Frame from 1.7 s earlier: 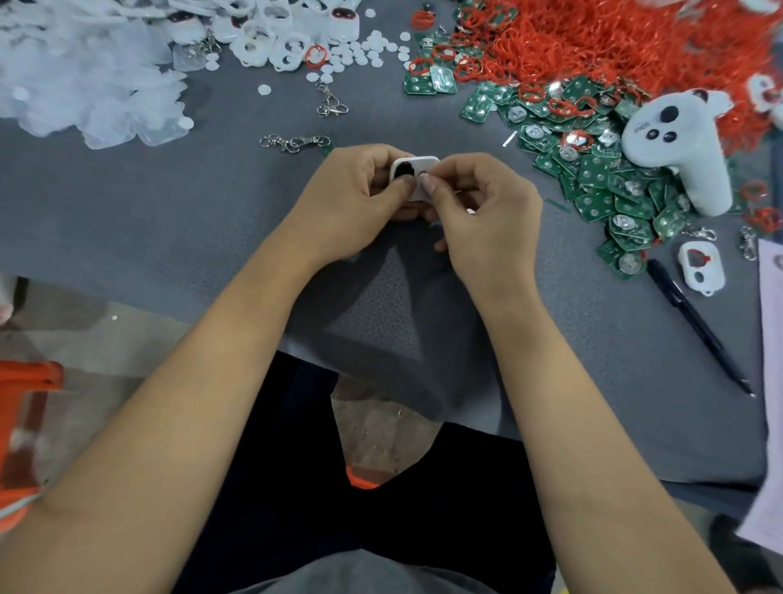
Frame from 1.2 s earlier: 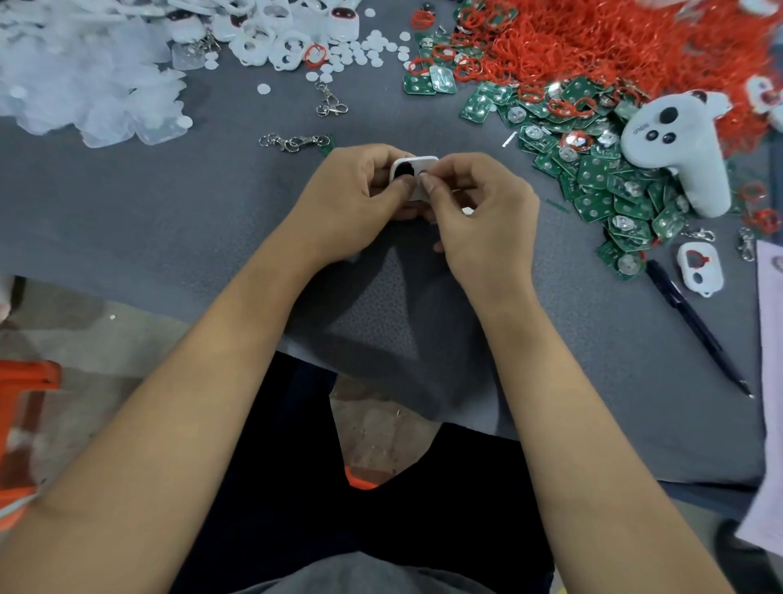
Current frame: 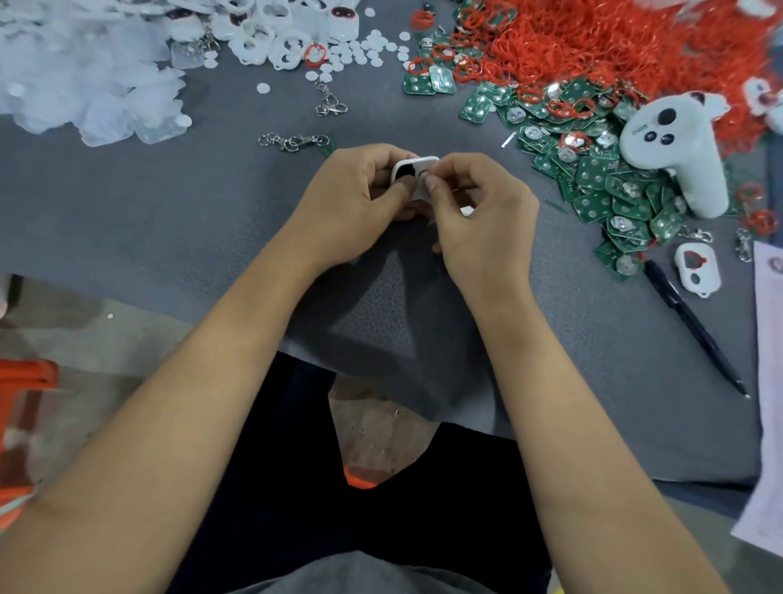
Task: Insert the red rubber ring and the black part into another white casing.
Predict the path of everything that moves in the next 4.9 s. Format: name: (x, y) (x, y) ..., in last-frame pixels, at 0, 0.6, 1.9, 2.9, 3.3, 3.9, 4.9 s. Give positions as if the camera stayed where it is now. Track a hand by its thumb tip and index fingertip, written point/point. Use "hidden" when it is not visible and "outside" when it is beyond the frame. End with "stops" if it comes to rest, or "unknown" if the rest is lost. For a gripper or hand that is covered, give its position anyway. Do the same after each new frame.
white casing with black button: (415, 178) (411, 168) (419, 171) (387, 156) (394, 155) (397, 166) (391, 159)
translucent plastic insert: hidden hidden hidden (478, 200) (471, 200) (536, 178) (496, 127)
left hand: (402, 183)/(418, 171) (405, 172)/(416, 163) (406, 181)/(420, 169) (388, 149)/(405, 166) (390, 145)/(411, 153) (402, 165)/(417, 167) (392, 154)/(406, 154)
right hand: (437, 183)/(433, 178) (430, 168)/(446, 168) (433, 167)/(429, 180) (556, 174)/(540, 182) (496, 188)/(499, 185) (572, 179)/(560, 190) (504, 146)/(505, 145)

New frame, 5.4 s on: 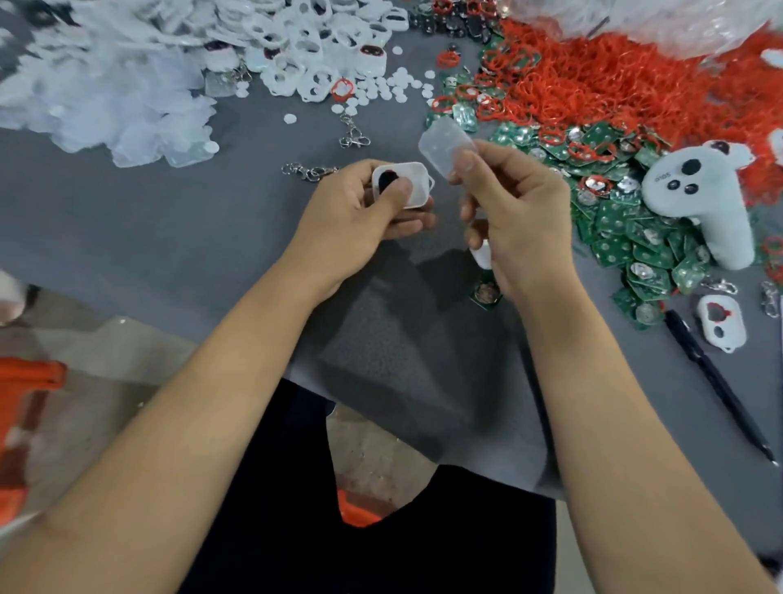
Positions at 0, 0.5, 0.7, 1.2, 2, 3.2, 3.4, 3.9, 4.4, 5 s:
white casing with black button: (401, 185) (404, 188) (403, 187) (413, 192) (416, 193) (415, 190) (412, 189) (414, 192) (410, 187) (416, 187)
translucent plastic insert: (447, 148) (457, 153) (463, 150) (443, 176) (418, 191) (418, 188) (412, 189) (415, 193) (410, 188) (418, 190)
left hand: (402, 183)/(413, 177) (387, 153)/(419, 183) (375, 148)/(419, 182) (376, 155)/(425, 185) (382, 176)/(430, 184) (402, 192)/(431, 191) (402, 193)/(426, 189) (403, 197)/(430, 186) (403, 201)/(420, 186) (410, 196)/(427, 171)
right hand: (464, 161)/(455, 159) (472, 169)/(462, 162) (474, 162)/(462, 171) (470, 172)/(454, 165) (436, 185)/(430, 182) (427, 191)/(435, 183) (429, 182)/(446, 174) (442, 185)/(437, 181) (438, 192)/(434, 177) (537, 247)/(523, 246)

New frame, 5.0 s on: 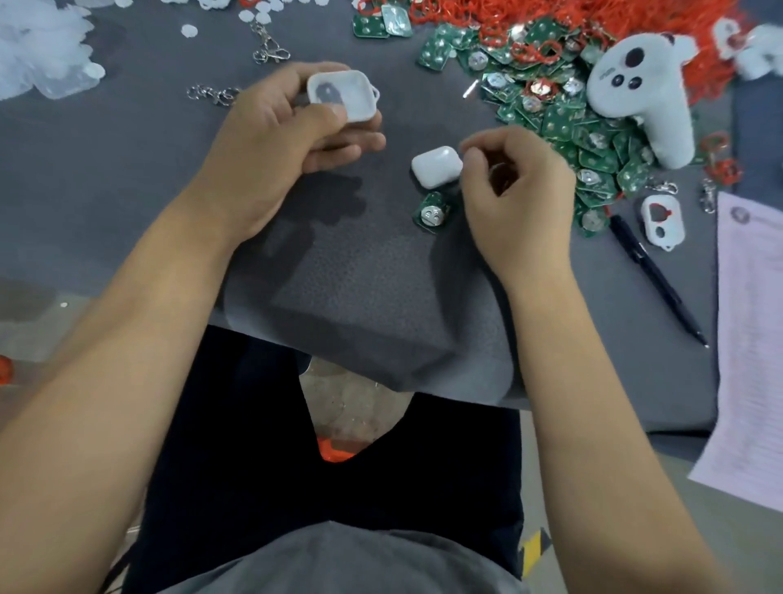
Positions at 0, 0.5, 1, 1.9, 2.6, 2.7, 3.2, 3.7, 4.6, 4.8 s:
white casing with black button: (343, 97) (342, 93) (330, 84) (348, 95) (351, 96) (351, 96) (349, 95) (350, 96) (348, 94) (346, 91)
translucent plastic insert: (343, 97) (342, 93) (330, 84) (336, 96) hidden hidden hidden hidden hidden hidden
green circuit board with battery: (432, 213) (444, 207) (387, 62) (360, 87) (350, 98) (351, 98) (350, 97) (350, 97) (348, 95) (344, 92)
left hand: (336, 107)/(353, 77) (333, 105)/(354, 76) (293, 86)/(336, 62) (312, 86)/(353, 84) stops
right hand: (480, 156)/(466, 158) (426, 211)/(454, 202) (377, 76)/(383, 77) (369, 88)/(377, 68) (361, 95)/(372, 78) (363, 94)/(376, 83) (364, 93)/(376, 86) (365, 93)/(377, 91) (367, 88)/(377, 99) (361, 82)/(371, 103)

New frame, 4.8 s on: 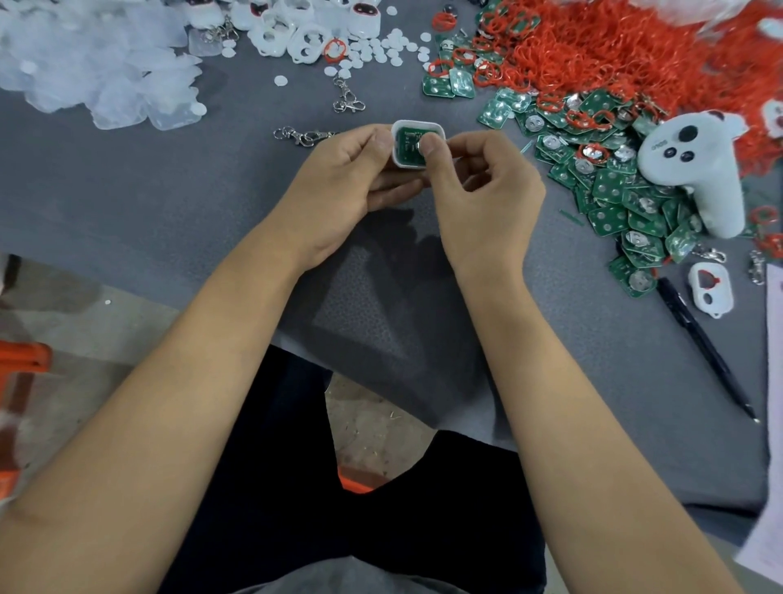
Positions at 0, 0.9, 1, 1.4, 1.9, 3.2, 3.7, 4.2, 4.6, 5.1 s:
left hand: (388, 137)/(423, 139) (399, 144)/(429, 137) (399, 143)/(431, 137) (400, 145)/(427, 140) (399, 146)/(427, 138) (398, 150)/(425, 139) (398, 153)/(416, 149) (397, 168)/(421, 147) (399, 171)/(425, 148) (406, 174)/(432, 144)
right hand: (435, 139)/(441, 157) (430, 147)/(438, 146) (432, 148)/(440, 149) (435, 149)/(442, 149) (433, 148)/(443, 149) (451, 145)/(453, 130) (435, 157)/(432, 133) (437, 155)/(435, 131) (436, 159)/(434, 133) (432, 158)/(429, 137)

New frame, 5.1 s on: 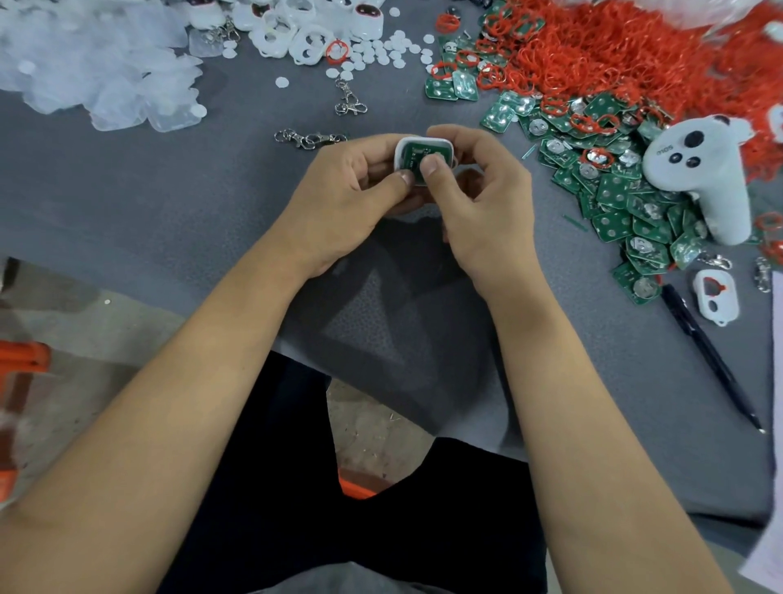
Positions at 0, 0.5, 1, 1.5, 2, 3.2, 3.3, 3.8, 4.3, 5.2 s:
green circuit board with battery: (423, 162) (422, 158) (420, 154) (426, 164) (428, 167) (449, 153) (445, 155) (442, 161) (435, 162) (429, 165)
left hand: (408, 179)/(434, 149) (407, 174)/(431, 147) (394, 165)/(423, 147) (399, 172)/(435, 152) (403, 170)/(439, 143) (404, 167)/(429, 152) (405, 169)/(428, 150) (403, 167)/(428, 144) stops
right hand: (434, 163)/(431, 141) (431, 163)/(442, 133) (438, 160)/(445, 145) (439, 169)/(444, 159) (440, 172)/(446, 161) (455, 157)/(467, 154) (453, 159)/(463, 155) (451, 165)/(456, 158) (445, 161)/(452, 149) (439, 165)/(446, 156)

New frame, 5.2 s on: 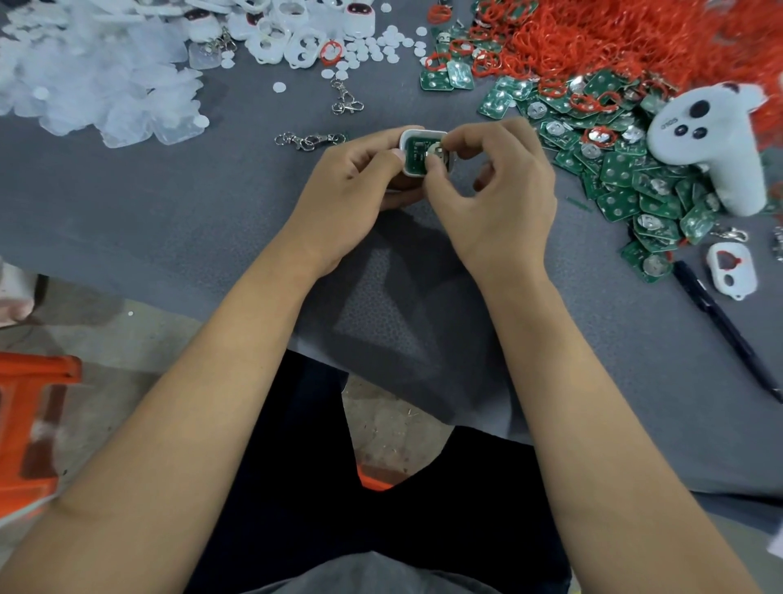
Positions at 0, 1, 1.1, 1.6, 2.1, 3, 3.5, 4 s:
white casing with black button: (423, 153) (421, 151) (423, 152) (423, 145) (409, 149) (374, 135) (318, 130) (345, 136)
green circuit board with battery: (426, 156) (421, 152) (422, 153) (422, 148) (407, 150) (372, 136) (317, 133) (344, 138)
white back cover: hidden hidden hidden hidden (501, 207) (475, 181) (403, 140) (397, 154)
left hand: (396, 158)/(435, 132) (391, 156)/(427, 133) (394, 157)/(428, 133) (389, 151)/(425, 125) (411, 148)/(415, 143) (379, 137)/(383, 122) (319, 134)/(316, 118) (339, 141)/(336, 130)
right hand: (436, 155)/(442, 145) (433, 149)/(438, 141) (432, 148)/(439, 141) (452, 137)/(463, 129) (530, 184)/(529, 180) (448, 170)/(461, 166) (384, 134)/(398, 129) (379, 149)/(395, 153)

